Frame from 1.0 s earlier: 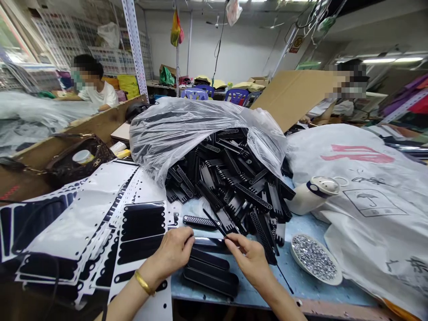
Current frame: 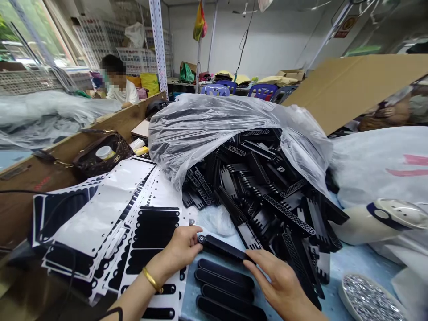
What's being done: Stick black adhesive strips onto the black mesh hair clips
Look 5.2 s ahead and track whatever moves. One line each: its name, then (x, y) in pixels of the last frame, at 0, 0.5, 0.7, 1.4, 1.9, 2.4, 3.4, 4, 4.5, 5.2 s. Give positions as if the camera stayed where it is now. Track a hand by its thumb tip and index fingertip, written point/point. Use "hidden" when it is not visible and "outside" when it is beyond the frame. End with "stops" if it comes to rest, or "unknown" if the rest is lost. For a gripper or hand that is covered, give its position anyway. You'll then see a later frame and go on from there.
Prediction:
black adhesive strip: (225, 248) (220, 245) (219, 246) (220, 247) (218, 248) (218, 247) (218, 248) (219, 249) (221, 250) (231, 260)
black mesh hair clip: (223, 251) (218, 249) (218, 250) (219, 250) (217, 250) (217, 250) (217, 250) (219, 251) (220, 253) (231, 263)
left hand: (198, 247)/(205, 239) (200, 244)/(205, 238) (200, 245)/(205, 239) (200, 244)/(205, 238) (200, 240)/(203, 239) (202, 235)/(202, 240) (204, 233)/(203, 241) (205, 235)/(204, 244) (206, 236)/(204, 246) (233, 249)/(219, 247)
right hand: (249, 259)/(241, 255) (242, 255)/(234, 250) (240, 255)/(232, 250) (239, 255)/(232, 251) (238, 253)/(232, 253) (238, 254)/(234, 260) (238, 256)/(235, 265) (238, 258)/(230, 255) (240, 253)/(235, 263) (238, 251)/(236, 264)

